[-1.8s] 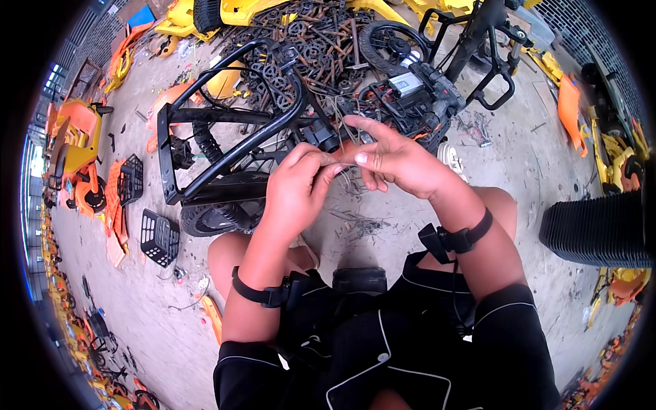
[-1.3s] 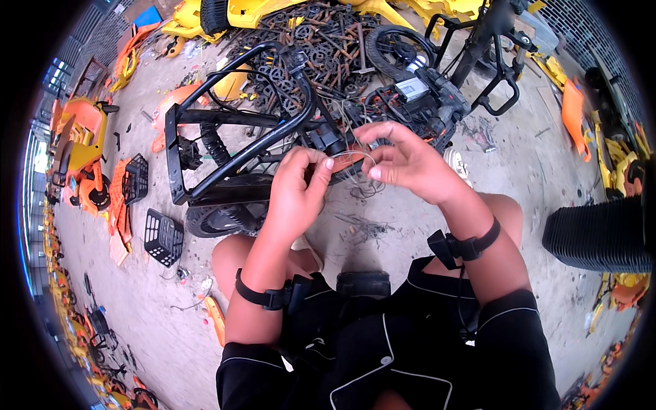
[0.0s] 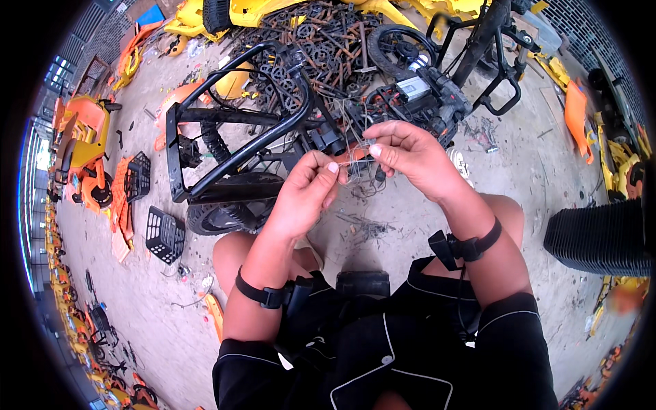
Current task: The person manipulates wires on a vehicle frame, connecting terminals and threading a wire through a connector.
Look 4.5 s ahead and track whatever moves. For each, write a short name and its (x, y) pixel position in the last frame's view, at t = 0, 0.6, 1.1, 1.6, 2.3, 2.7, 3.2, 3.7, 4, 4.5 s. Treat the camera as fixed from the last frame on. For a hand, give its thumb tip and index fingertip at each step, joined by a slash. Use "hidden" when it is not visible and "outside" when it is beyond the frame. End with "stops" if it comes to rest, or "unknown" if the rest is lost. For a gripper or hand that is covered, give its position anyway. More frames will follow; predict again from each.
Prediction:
thin silver wire: (357, 161) (358, 153) (361, 156) (363, 158) (345, 175) (345, 175) (336, 188) (335, 201) (344, 193) (336, 185)
left hand: (334, 165)/(337, 173) (329, 163)/(331, 172) (336, 172)/(341, 169) (339, 184)/(341, 171) (314, 183)/(314, 189) (334, 187)/(335, 190) (315, 182)/(317, 179) (315, 190)/(319, 188) (324, 194)/(326, 194) (300, 187)/(308, 181)
right hand: (374, 146)/(366, 139) (393, 122)/(384, 128) (397, 119)/(389, 126) (389, 125)/(384, 125) (380, 178)/(379, 169) (404, 175)/(372, 157) (384, 224)/(374, 215) (374, 237)/(358, 222) (377, 179)/(367, 182) (366, 190)/(378, 203)

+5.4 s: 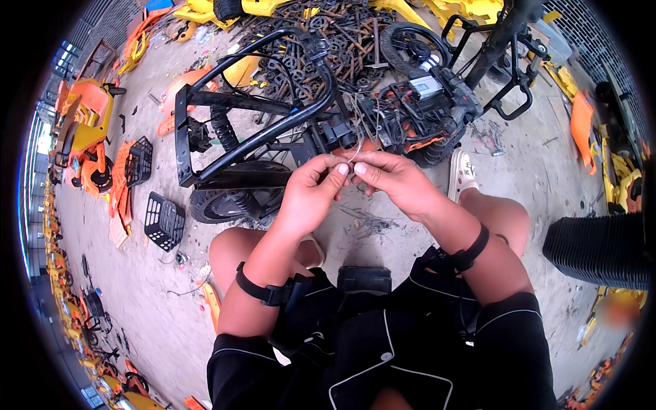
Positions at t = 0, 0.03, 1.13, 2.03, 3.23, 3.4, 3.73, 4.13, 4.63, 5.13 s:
thin silver wire: (352, 161) (353, 160) (357, 166) (360, 167) (357, 175) (363, 177) (356, 179) (360, 177) (367, 178) (370, 184)
left hand: (345, 168)/(351, 170) (347, 167)/(353, 170) (346, 168)/(356, 144) (358, 172)/(360, 159) (351, 183)/(349, 179) (353, 186)/(356, 178) (351, 187)/(351, 185) (353, 185)/(353, 182) (360, 186)/(360, 182) (365, 188)/(365, 183)
right hand: (359, 165)/(347, 161) (359, 162)/(346, 158) (373, 174)/(365, 188) (371, 164)/(372, 173) (365, 180)/(372, 173) (371, 170)/(373, 185) (364, 186)/(366, 169) (364, 175)/(366, 178) (375, 171)/(375, 185) (378, 174)/(383, 193)

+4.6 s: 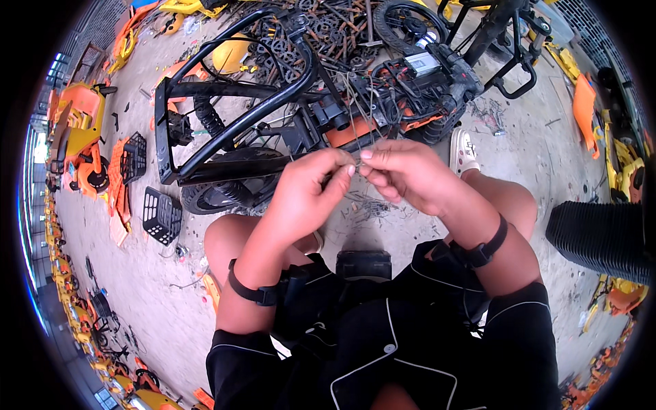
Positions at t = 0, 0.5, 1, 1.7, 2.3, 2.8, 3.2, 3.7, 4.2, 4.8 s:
thin silver wire: (358, 163) (361, 169) (356, 172) (356, 173) (351, 172) (349, 166) (344, 172) stops
left hand: (350, 172)/(350, 167) (355, 175)/(355, 168) (346, 179)/(345, 175) (349, 183)/(347, 175) (346, 180)/(347, 176) (342, 171)/(341, 167) (339, 179)/(338, 175) (344, 185)/(341, 174) (334, 183)/(335, 183) (344, 189)/(340, 182)
right hand: (365, 155)/(366, 170) (369, 159)/(376, 179) (367, 180)/(368, 172) (365, 179)/(367, 178) (360, 181)/(353, 160) (353, 164)/(355, 173) (353, 175)/(357, 166) (344, 161)/(362, 167) (355, 178)/(355, 163) (357, 160)/(368, 150)

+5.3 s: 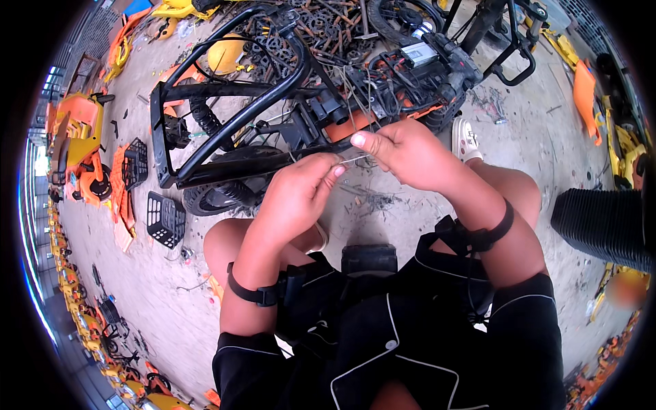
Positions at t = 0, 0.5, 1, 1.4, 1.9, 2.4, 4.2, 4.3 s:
thin silver wire: (352, 160) (349, 173) (351, 166) (342, 173) (342, 164) (346, 160) (350, 173) (351, 174)
left hand: (339, 171)/(340, 166) (346, 181)/(345, 178) (346, 175)/(345, 167) (339, 180)/(337, 177) (338, 175)/(337, 165) (332, 165)/(338, 171) (336, 171)/(351, 191) (337, 173)/(352, 192)
right hand: (353, 139)/(386, 167) (362, 178)/(363, 164) (351, 164)/(370, 169) (358, 177)/(357, 167) (357, 154)/(370, 156) (393, 91)/(364, 141) (362, 173)/(344, 167) (362, 172)/(346, 167)

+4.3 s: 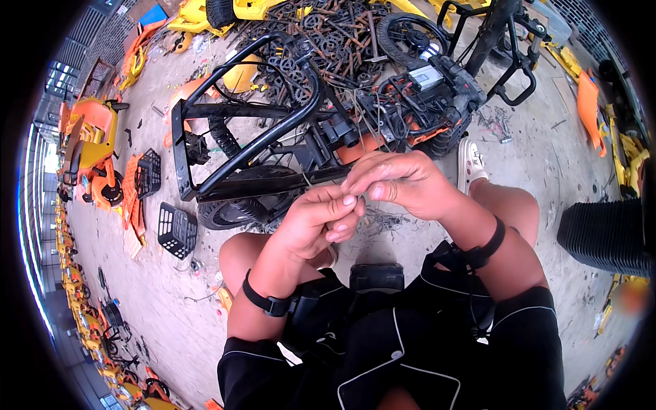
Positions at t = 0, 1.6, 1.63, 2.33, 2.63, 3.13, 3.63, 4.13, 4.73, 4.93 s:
thin silver wire: (359, 195) (378, 167) (378, 165) (372, 157) (380, 156) (378, 147) (372, 142) (355, 142) (366, 155) (352, 160)
left hand: (347, 194)/(360, 211) (373, 172)/(382, 184) (374, 170)/(382, 182) (366, 165)/(367, 168) (371, 166)/(380, 181) (373, 160)/(370, 161) (369, 167)/(363, 169) (345, 150)/(350, 152) (357, 161)/(357, 160) (336, 161)/(345, 157)
right hand: (369, 194)/(354, 189) (383, 169)/(381, 169) (383, 167)/(383, 167) (376, 149)/(367, 148) (387, 161)/(368, 153) (384, 133)/(384, 139) (383, 135)/(383, 142) (372, 149)/(351, 153) (378, 150)/(353, 165) (374, 148)/(353, 160)

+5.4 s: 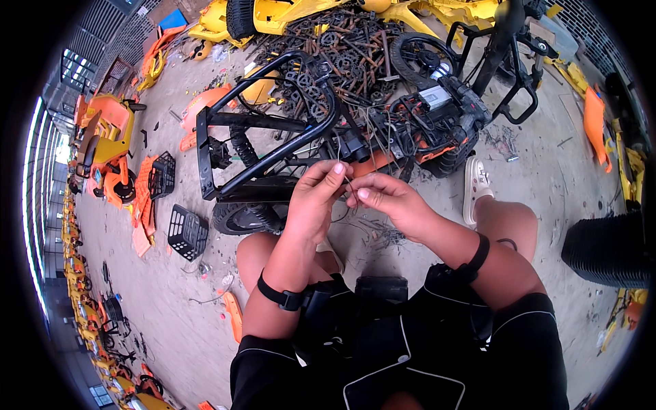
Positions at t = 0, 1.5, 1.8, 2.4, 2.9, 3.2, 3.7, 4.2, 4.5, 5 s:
thin silver wire: (348, 183) (360, 174) (355, 172) (361, 188) (368, 182) (370, 186) (361, 180) (372, 185) stops
left hand: (337, 167)/(345, 167) (358, 190)/(356, 173) (357, 186)/(358, 181) (359, 191)/(365, 200) (363, 196)/(372, 193) (366, 197)/(372, 200) (361, 189)/(373, 193) (371, 194)/(383, 202) stops
right hand: (363, 189)/(348, 188) (362, 180)/(359, 183) (377, 160)/(367, 172) (363, 189)/(346, 183) (371, 166)/(363, 170) (369, 174)/(374, 174) (374, 175)/(355, 167) (378, 173)/(354, 182) (374, 177)/(364, 184) (374, 180)/(375, 181)

